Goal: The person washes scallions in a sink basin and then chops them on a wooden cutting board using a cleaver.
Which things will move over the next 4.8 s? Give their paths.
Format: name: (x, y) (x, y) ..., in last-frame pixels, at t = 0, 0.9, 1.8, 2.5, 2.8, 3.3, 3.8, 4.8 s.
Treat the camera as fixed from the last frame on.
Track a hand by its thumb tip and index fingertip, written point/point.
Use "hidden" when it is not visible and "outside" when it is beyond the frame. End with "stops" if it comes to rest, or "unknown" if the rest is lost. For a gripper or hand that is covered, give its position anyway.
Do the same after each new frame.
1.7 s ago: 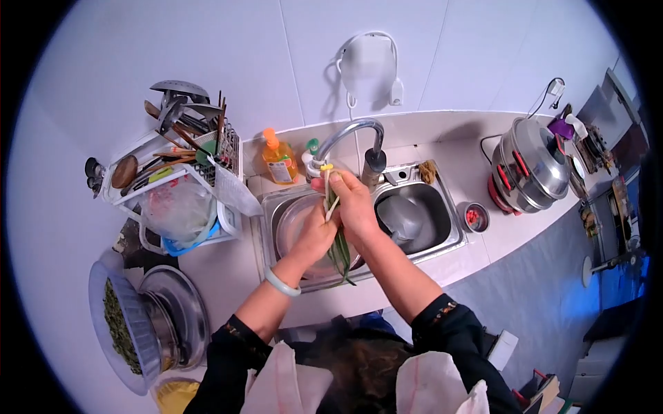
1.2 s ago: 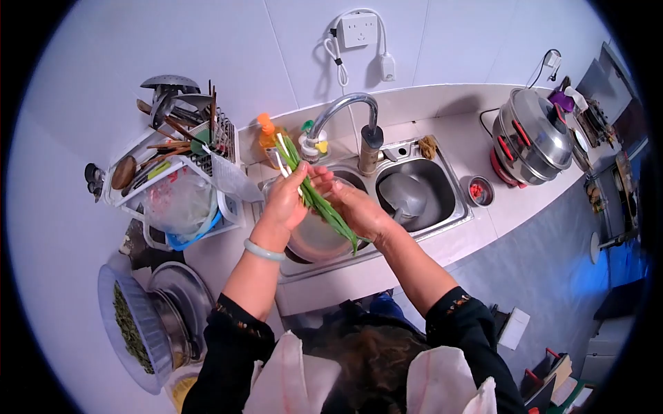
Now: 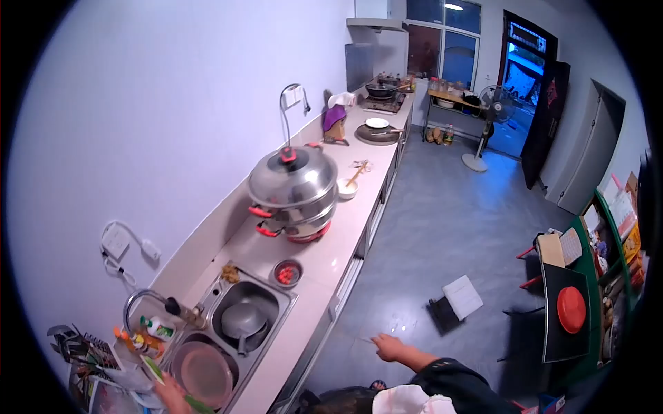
bunch of green scallions: (171, 387) (355, 245) (392, 159) (383, 132) (391, 130) (396, 127) (380, 123) (373, 126)
cleaver with wooden handle: (383, 132) (383, 132) (383, 132) (383, 132) (383, 132) (383, 132) (383, 132) (394, 123)
left hand: (164, 373)/(162, 372) (360, 236)/(358, 242) (393, 156)/(393, 158) (385, 132)/(385, 133) (390, 130)/(391, 131) (393, 127)/(394, 129) (382, 122)/(381, 124) (374, 124)/(372, 123)
right hand: (377, 350)/(372, 337) (461, 302)/(460, 303) (449, 163)/(449, 165) (395, 123)/(394, 125) (386, 126)/(384, 128) (396, 118)/(394, 120) (394, 119)/(392, 120) (403, 119)/(399, 119)

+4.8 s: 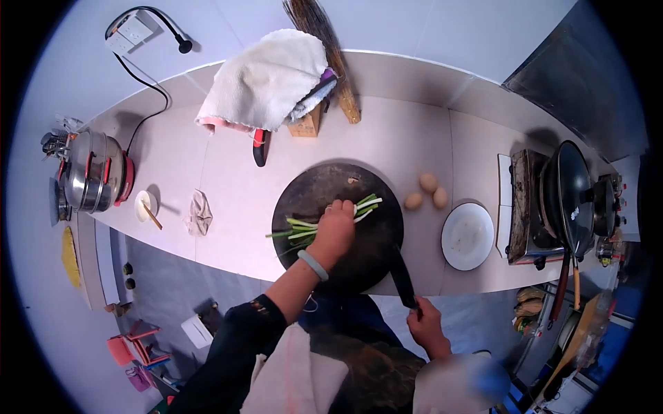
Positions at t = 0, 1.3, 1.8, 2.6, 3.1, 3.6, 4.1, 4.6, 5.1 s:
bunch of green scallions: (326, 219) (337, 233) (339, 234) (344, 229) (332, 235) stops
cleaver with wooden handle: (402, 279) (351, 249) (344, 240) (330, 236) (348, 263) (362, 272) (386, 274) (390, 276) (417, 268)
left hand: (347, 219)/(348, 212) (325, 249)/(325, 243) (324, 252)/(326, 249) (328, 255)/(329, 252) (309, 252)/(310, 247) (314, 240)/(314, 235) (345, 275)/(355, 266) (359, 276)/(361, 273) (267, 330)/(256, 322)
right hand: (411, 312)/(412, 297) (365, 284)/(366, 273) (359, 276)/(360, 265) (356, 269)/(356, 262) (366, 293)/(365, 283) (377, 304)/(376, 292) (400, 308)/(404, 308) (405, 306)/(410, 308) (423, 300)/(428, 302)

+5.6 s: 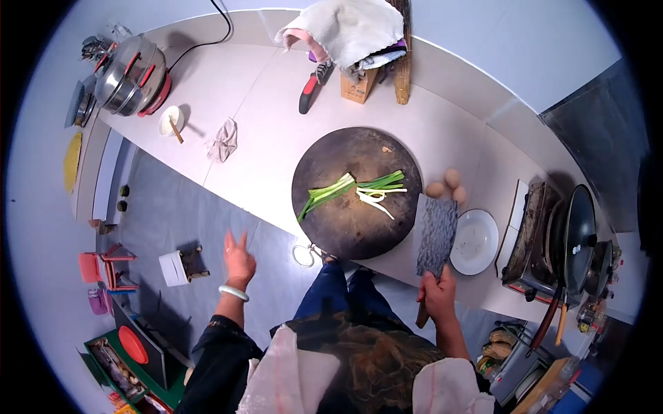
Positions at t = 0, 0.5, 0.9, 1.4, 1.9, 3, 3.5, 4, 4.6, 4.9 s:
bunch of green scallions: (354, 187) (357, 184) (372, 180) (384, 187) (372, 188) (353, 183) (353, 186) stops
cleaver with wooden handle: (435, 241) (435, 245) (439, 244) (431, 243) (404, 199) (379, 201) (378, 198) (371, 188) (371, 195) (377, 184)
left hand: (251, 257)/(246, 235) (339, 195)/(346, 178) (360, 170)/(368, 157) (390, 209)/(399, 171) (381, 200)/(385, 174) (365, 191)/(365, 181) (363, 192)/(365, 185) stops
right hand: (427, 273)/(428, 276) (424, 275)/(425, 280) (430, 273)/(431, 276) (427, 273)/(428, 275) (407, 240)/(412, 225) (389, 239)/(392, 221) (391, 236)/(394, 220) (388, 223)/(389, 213) (392, 229)/(393, 220) (390, 219)/(391, 209)

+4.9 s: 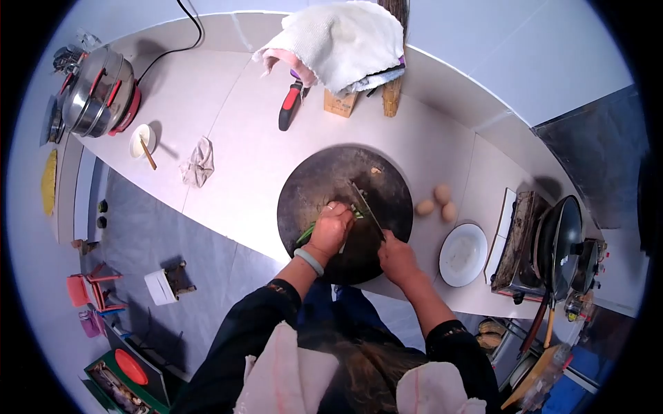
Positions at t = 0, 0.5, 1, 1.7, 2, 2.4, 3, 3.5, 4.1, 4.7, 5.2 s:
cleaver with wooden handle: (368, 210) (356, 214) (361, 212) (360, 229) (353, 220) (363, 231) (351, 219) (350, 223) (358, 230) (345, 213) (345, 215)
left hand: (351, 219)/(353, 217) (353, 222)/(354, 214) (352, 235)/(348, 219) (347, 229)/(348, 224) (346, 231)/(347, 224) (346, 229)/(345, 226) (345, 227)/(345, 224) (343, 226)/(345, 222) (343, 226)/(343, 225) (345, 231)/(343, 222) (344, 244)/(338, 229)
right hand: (383, 247)/(383, 236) (377, 248)/(377, 239) (380, 245)/(380, 237) (385, 262)/(384, 252) (377, 252)/(377, 243) (381, 258)/(381, 246) (376, 249)/(375, 239) (375, 254)/(374, 247) (379, 263)/(380, 253) (367, 244)/(367, 237) (367, 244)/(367, 239)

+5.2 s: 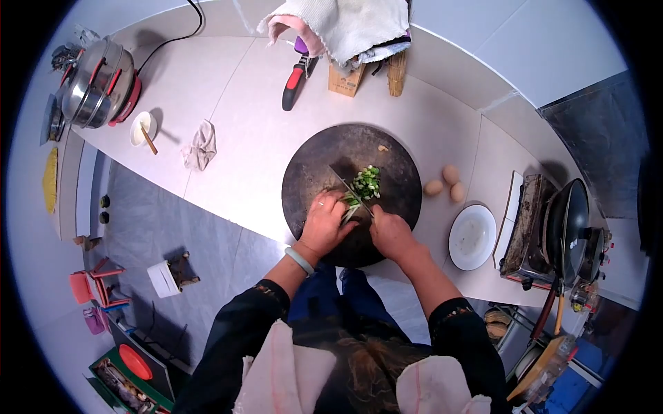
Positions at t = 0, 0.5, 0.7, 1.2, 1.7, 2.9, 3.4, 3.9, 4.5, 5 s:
cleaver with wooden handle: (352, 193) (369, 211) (359, 216) (352, 202) (358, 216) (347, 195) (352, 195) (356, 222) (355, 204) (347, 199)
left hand: (353, 223)/(346, 207) (347, 215)/(348, 210) (347, 214)/(348, 209) (347, 211)/(347, 208) (346, 212)/(347, 207) (348, 215)/(346, 206) (345, 223)/(339, 212) (342, 215)/(340, 213) stops
right hand: (376, 223)/(376, 217) (383, 236)/(382, 225) (387, 246)/(384, 234) (378, 234)/(377, 226) (384, 249)/(383, 241) (369, 228)/(370, 220) (372, 229)/(372, 222) (384, 253)/(384, 247) (377, 238)/(375, 227) (373, 234)/(371, 223)

